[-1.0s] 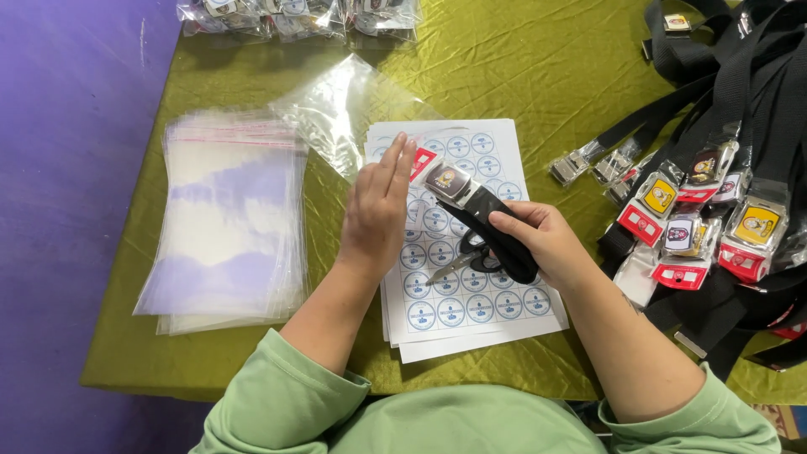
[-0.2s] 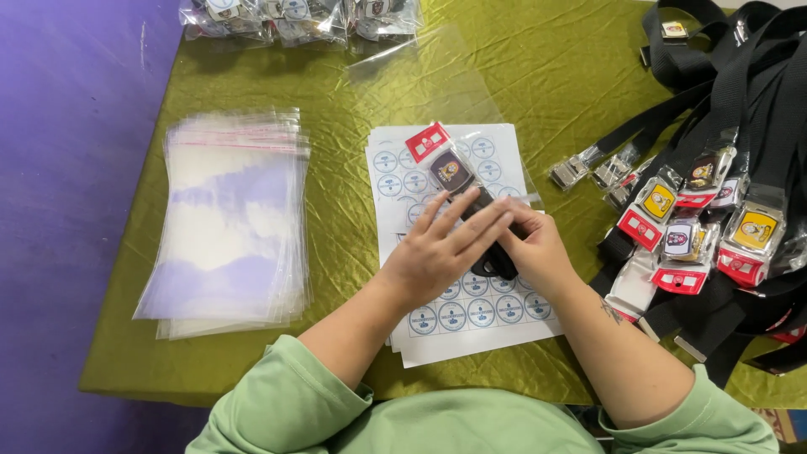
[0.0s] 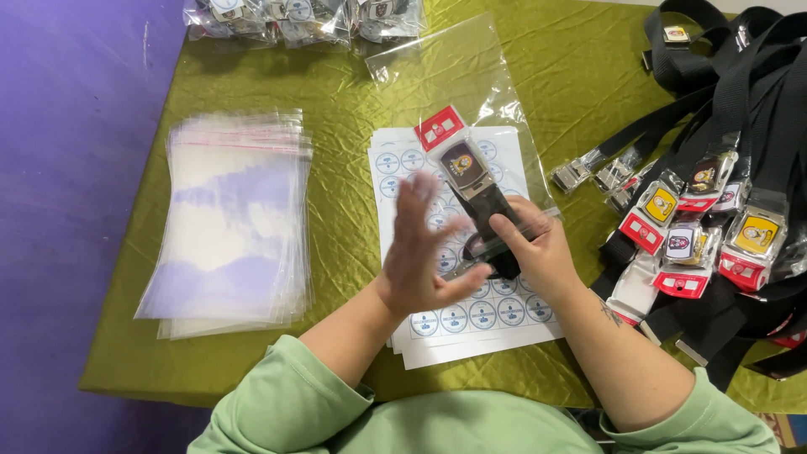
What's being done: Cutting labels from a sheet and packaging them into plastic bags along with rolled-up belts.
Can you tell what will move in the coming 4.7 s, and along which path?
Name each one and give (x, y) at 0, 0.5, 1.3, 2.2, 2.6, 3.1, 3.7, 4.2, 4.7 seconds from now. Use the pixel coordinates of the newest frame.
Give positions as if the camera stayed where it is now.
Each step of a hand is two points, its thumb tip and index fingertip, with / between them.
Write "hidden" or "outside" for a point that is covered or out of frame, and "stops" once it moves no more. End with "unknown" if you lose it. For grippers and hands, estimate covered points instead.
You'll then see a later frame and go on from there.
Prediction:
black belt with metal buckle and red tag: (474, 192) (442, 207) (437, 192) (443, 171) (431, 178) (432, 176) (448, 175) (458, 182) (470, 189)
clear plastic bag: (460, 126) (430, 159) (410, 167) (426, 164) (418, 174) (436, 182) (458, 197) (461, 198) (477, 211)
left hand: (488, 271)/(473, 218) (412, 181)/(424, 186) (389, 170)/(403, 181) (400, 181)/(430, 165) (376, 165)/(411, 157) (416, 193)/(424, 174) (455, 222)/(453, 180) (425, 197)/(470, 197) (426, 197)/(470, 191)
right hand: (485, 221)/(477, 215) (466, 245)/(465, 230) (475, 230)/(499, 197) (475, 235)/(483, 222) (480, 230)/(496, 197) (460, 250)/(481, 193) (482, 228)/(464, 209) (476, 235)/(459, 214) (467, 246)/(460, 229)

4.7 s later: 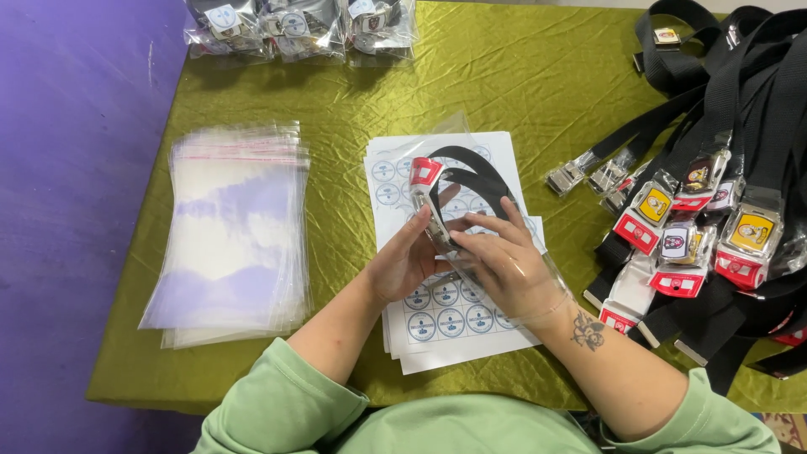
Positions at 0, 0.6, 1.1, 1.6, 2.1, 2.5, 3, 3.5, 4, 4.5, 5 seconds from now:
black belt with metal buckle and red tag: (462, 195) (430, 182) (440, 180) (440, 185) (432, 181) (433, 182) (453, 201) (442, 189) (438, 182) (445, 171) (443, 167)
clear plastic bag: (469, 217) (438, 196) (453, 199) (453, 202) (451, 200) (451, 199) (466, 220) (460, 203) (461, 200) (470, 183) (465, 180)
left hand: (419, 205)/(464, 197) (383, 184)/(423, 162) (362, 184)/(424, 160) (396, 189)/(417, 163) (404, 193)/(406, 161) (410, 198)/(411, 166) (423, 204)/(429, 184) (413, 200)/(415, 167) (415, 205)/(418, 172) (388, 180)/(417, 170) (384, 191)/(383, 167)
right hand: (460, 251)/(452, 235) (473, 248)/(505, 195) (472, 244)/(500, 192) (453, 249)/(494, 187) (465, 243)/(497, 204) (475, 242)/(499, 193) (446, 263)/(454, 251) (460, 254)/(515, 188) (470, 245)/(507, 195) (490, 216)/(526, 167) (531, 190)/(521, 167)

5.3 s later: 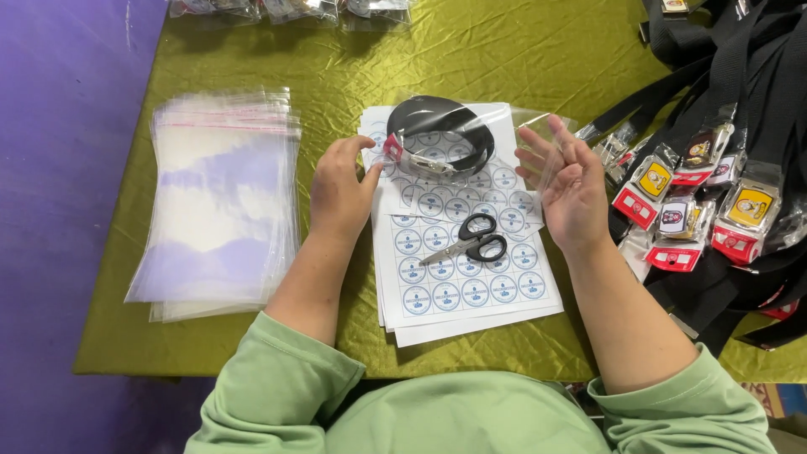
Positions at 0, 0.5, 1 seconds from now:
left hand: (375, 169)/(372, 148) (372, 172)/(372, 169) (367, 175)/(369, 154)
right hand: (587, 142)/(548, 115) (532, 168)/(555, 131) (537, 159)/(545, 133)

